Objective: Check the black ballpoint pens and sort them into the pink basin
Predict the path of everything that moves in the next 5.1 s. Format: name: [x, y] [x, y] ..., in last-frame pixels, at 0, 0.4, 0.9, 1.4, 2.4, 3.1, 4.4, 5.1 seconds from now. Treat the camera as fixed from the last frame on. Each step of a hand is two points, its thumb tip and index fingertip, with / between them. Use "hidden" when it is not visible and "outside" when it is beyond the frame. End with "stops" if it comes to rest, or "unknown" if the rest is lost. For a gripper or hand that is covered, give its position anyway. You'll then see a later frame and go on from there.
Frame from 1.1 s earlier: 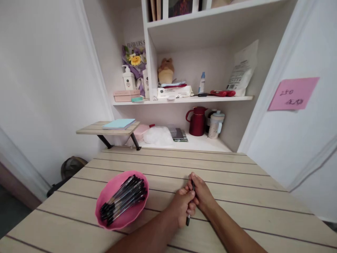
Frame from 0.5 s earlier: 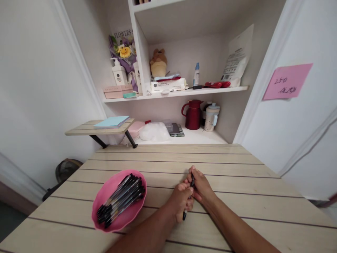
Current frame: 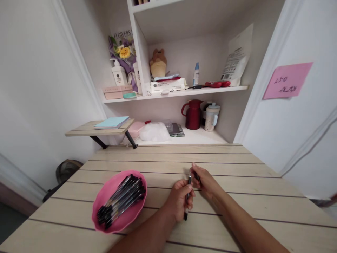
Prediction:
black ballpoint pen: [187, 197] [187, 194] [187, 194] [186, 193] [187, 195] [183, 181] [239, 162] [240, 162]
black pen cap: [197, 177] hidden hidden hidden hidden [189, 177] [242, 153] hidden
left hand: [193, 186]/[191, 187] [192, 182]/[190, 186] [189, 181]/[189, 184] [189, 181]/[189, 185] [190, 182]/[190, 185] [177, 174]/[181, 173] [183, 177]/[185, 174] [183, 176]/[185, 174]
right hand: [193, 165]/[193, 173] [187, 169]/[192, 177] [187, 169]/[189, 176] [189, 169]/[187, 174] [193, 167]/[191, 168] [186, 179]/[188, 180] [239, 155]/[242, 159] [239, 155]/[242, 160]

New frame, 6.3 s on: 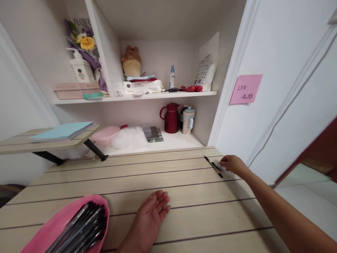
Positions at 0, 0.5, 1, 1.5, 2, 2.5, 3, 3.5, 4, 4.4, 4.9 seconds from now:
right hand: [219, 163]/[220, 165] [218, 166]/[220, 170] [222, 168]/[222, 169] [220, 168]/[220, 170] [221, 169]/[223, 173] [218, 167]/[222, 171] [223, 170]/[224, 173] [222, 170]/[223, 173] [223, 170]/[224, 173] [234, 174]/[233, 177] [213, 236]/[217, 252]

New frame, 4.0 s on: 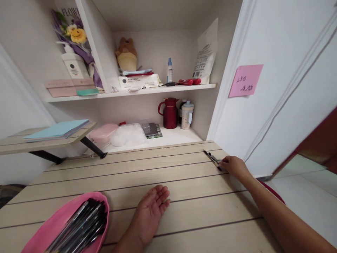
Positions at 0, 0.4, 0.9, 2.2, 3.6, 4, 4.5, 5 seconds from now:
black ballpoint pen: hidden hidden hidden [128, 241] [172, 252] [169, 251] stops
black pen cap: hidden hidden hidden [139, 203] [194, 204] [186, 207] stops
left hand: [157, 192]/[160, 188] [157, 192]/[160, 189] [160, 206]/[164, 202] [133, 217]/[138, 208] [179, 230]/[180, 223] [177, 223]/[175, 224] stops
right hand: [222, 163]/[223, 166] [232, 167]/[231, 170] [211, 227]/[215, 242] [190, 247]/outside [188, 194]/[189, 203] [174, 206]/[180, 214] [174, 208]/[177, 215] [173, 210]/[179, 216]

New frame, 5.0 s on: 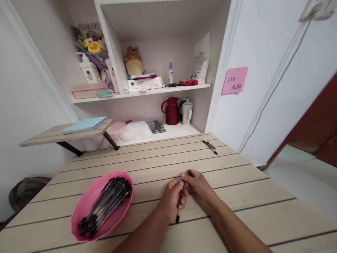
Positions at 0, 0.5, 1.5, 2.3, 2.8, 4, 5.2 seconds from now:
black ballpoint pen: [180, 200] [181, 199] [183, 191] [197, 155] stops
black pen cap: [191, 174] [194, 172] [190, 187] [200, 153] [196, 152] hidden [202, 146]
left hand: [185, 182]/[185, 186] [185, 182]/[187, 186] [179, 179]/[178, 177] stops
right hand: [182, 174]/[186, 180] [186, 172]/[184, 174] [185, 192]/[191, 194] [200, 156]/[200, 157] [196, 154]/[196, 154] [200, 148]/[200, 150] [205, 147]/[206, 147]

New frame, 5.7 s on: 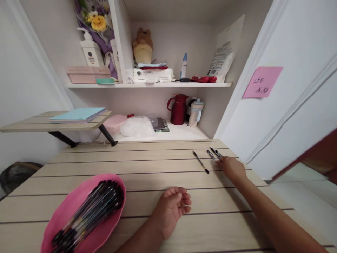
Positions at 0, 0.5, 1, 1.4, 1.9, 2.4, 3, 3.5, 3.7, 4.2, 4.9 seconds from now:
black ballpoint pen: [201, 162] [201, 162] [201, 162] [201, 162] [201, 162] [201, 162] [201, 162] [207, 160] [209, 159] [210, 159] [211, 159]
right hand: [218, 162]/[222, 166] [214, 161]/[219, 162] [213, 160]/[218, 162] [219, 163]/[221, 166] [215, 161]/[219, 162] [216, 161]/[218, 162] [205, 170]/[210, 173] [212, 166]/[214, 169] [213, 165]/[215, 168] [215, 166]/[217, 168] [215, 165]/[218, 168]

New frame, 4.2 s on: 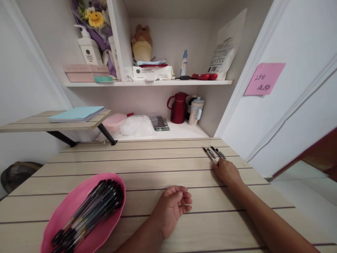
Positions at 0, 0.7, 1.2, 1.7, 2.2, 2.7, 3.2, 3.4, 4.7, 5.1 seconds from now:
black ballpoint pen: hidden hidden hidden hidden hidden hidden hidden [136, 197] [175, 218] [175, 217]
black pen cap: hidden hidden hidden hidden hidden hidden hidden [145, 181] hidden [188, 184]
left hand: [183, 193]/[185, 191] [183, 192]/[185, 190] [183, 192]/[185, 191] [183, 192]/[185, 190] [182, 193]/[183, 189] [119, 188]/[124, 177] [99, 195]/[98, 198] [140, 201]/[139, 198] [183, 205]/[183, 201] [181, 200]/[181, 201]
right hand: [216, 164]/[217, 166] [216, 163]/[218, 166] [217, 163]/[219, 166] [215, 163]/[218, 166] [203, 184]/[207, 189] [167, 198]/[170, 206] [168, 199]/[171, 208] [173, 192]/[170, 204] unknown

